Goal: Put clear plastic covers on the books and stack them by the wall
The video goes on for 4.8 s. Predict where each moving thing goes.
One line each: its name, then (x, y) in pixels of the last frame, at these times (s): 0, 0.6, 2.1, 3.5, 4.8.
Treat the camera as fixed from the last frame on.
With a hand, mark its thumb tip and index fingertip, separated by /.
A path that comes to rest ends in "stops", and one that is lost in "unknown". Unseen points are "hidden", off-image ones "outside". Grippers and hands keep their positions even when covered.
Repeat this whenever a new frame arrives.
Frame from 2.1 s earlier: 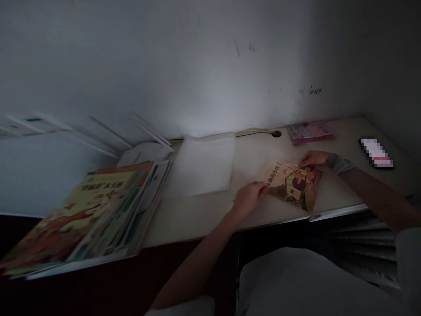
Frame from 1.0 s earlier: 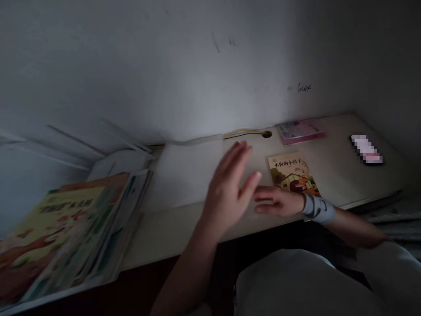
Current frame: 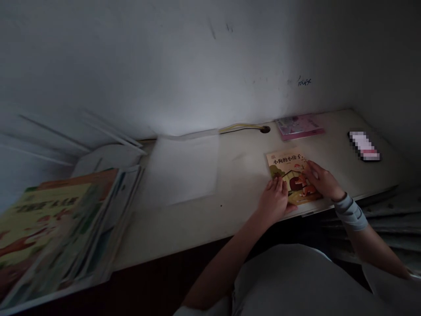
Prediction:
peach picture book with house illustration in a clear cover: (292, 176) (290, 178) (284, 184) (287, 178) (286, 172)
left hand: (296, 208)/(286, 184) (286, 172)/(288, 180) (250, 183)/(253, 174) (255, 201)/(258, 188) (265, 207)/(265, 207)
right hand: (306, 172)/(303, 164) (298, 173)/(289, 161) (252, 165)/(252, 159) (275, 213)/(270, 197) (282, 205)/(275, 195)

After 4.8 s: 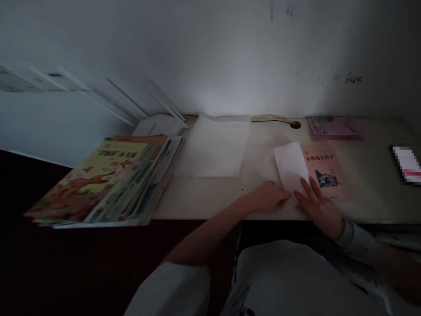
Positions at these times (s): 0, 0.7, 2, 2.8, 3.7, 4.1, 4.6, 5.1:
peach picture book with house illustration in a clear cover: (312, 173) (312, 174) (306, 177) (304, 181) (320, 195) (312, 182) (311, 180) (306, 182)
left hand: (282, 202)/(282, 202) (280, 199)/(279, 180) (284, 201)/(278, 179) (289, 232)/(294, 223) (322, 200)/(324, 173) (289, 168)/(289, 170) (297, 185)/(292, 162) (304, 192)/(299, 169)
right hand: (300, 204)/(294, 192) (294, 203)/(292, 187) (285, 181)/(286, 164) (294, 205)/(296, 172) (332, 210)/(331, 189) (344, 183)/(335, 176) (323, 187)/(339, 166) (309, 195)/(317, 171)

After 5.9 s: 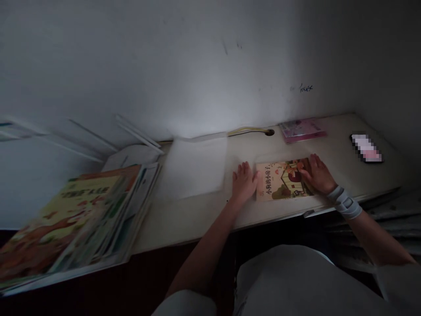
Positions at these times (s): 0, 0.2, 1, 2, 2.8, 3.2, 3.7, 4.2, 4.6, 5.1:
peach picture book with house illustration in a clear cover: (285, 179) (285, 179) (285, 182) (279, 164) (279, 173) stops
left hand: (258, 176)/(250, 165) (265, 190)/(258, 178) (263, 173)/(262, 172) (250, 148)/(248, 148) (260, 214)/(261, 216) (259, 206)/(260, 205) (298, 229)/(291, 205) (289, 231)/(284, 206) (261, 218)/(266, 210) (252, 203)/(260, 202)
right hand: (299, 172)/(307, 157) (304, 177)/(307, 162) (301, 168)/(303, 157) (301, 137)/(302, 137) (316, 200)/(315, 201) (311, 195)/(315, 199) (308, 198)/(308, 195) (300, 231)/(298, 200) (313, 211)/(307, 199) (316, 199)/(307, 195)

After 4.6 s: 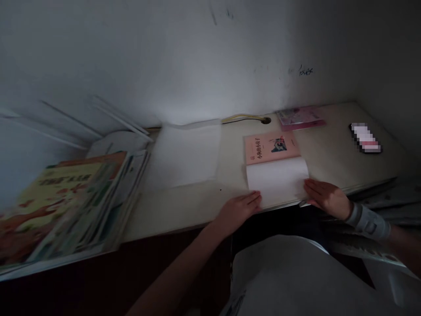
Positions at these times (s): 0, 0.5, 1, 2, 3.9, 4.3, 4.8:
peach picture book with house illustration in a clear cover: (274, 163) (273, 162) (270, 152) (278, 160) (297, 117) stops
left hand: (256, 207)/(261, 200) (246, 192)/(255, 192) (245, 138)/(248, 137) (261, 144)/(259, 144) (284, 132)/(289, 130) (285, 131)/(291, 125) (228, 158)/(218, 147)
right hand: (308, 201)/(303, 189) (312, 189)/(303, 185) (286, 133)/(288, 135) (271, 143)/(274, 146) (322, 128)/(321, 131) (319, 121)/(319, 123) (292, 157)/(288, 144)

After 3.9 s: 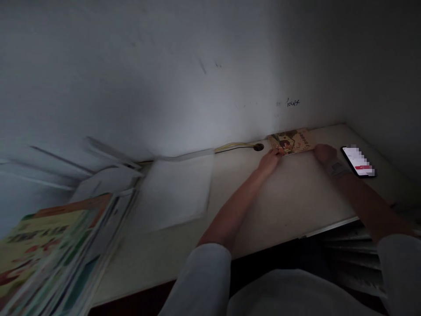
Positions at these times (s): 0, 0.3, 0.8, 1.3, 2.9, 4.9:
clear plastic book cover: hidden hidden (179, 191) (182, 193) (250, 191) (256, 202)
left hand: (280, 157)/(285, 154) (280, 156)/(286, 150) (222, 191)/(212, 179) (193, 208)/(187, 204) (215, 219)/(220, 213) unknown
right hand: (317, 150)/(317, 152) (314, 145)/(314, 145) (288, 185)/(283, 172) (242, 217)/(235, 206) (281, 176)/(291, 159) (280, 212)/(270, 196)

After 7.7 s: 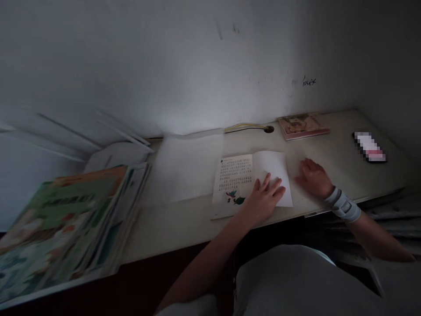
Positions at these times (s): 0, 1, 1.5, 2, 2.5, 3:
yellow picture book with orange animal illustration: (253, 183) (260, 176) (263, 177) (266, 179) (268, 203) (267, 194)
left hand: (273, 198)/(283, 191) (283, 190)/(291, 183) (292, 190)/(298, 181) (276, 159)/(273, 152) (254, 173)/(251, 175) (246, 165)/(241, 171)
right hand: (297, 176)/(300, 164) (302, 193)/(302, 176) (302, 198)/(302, 175) (300, 196)/(300, 183) (294, 186)/(292, 171) (292, 164)/(288, 163)

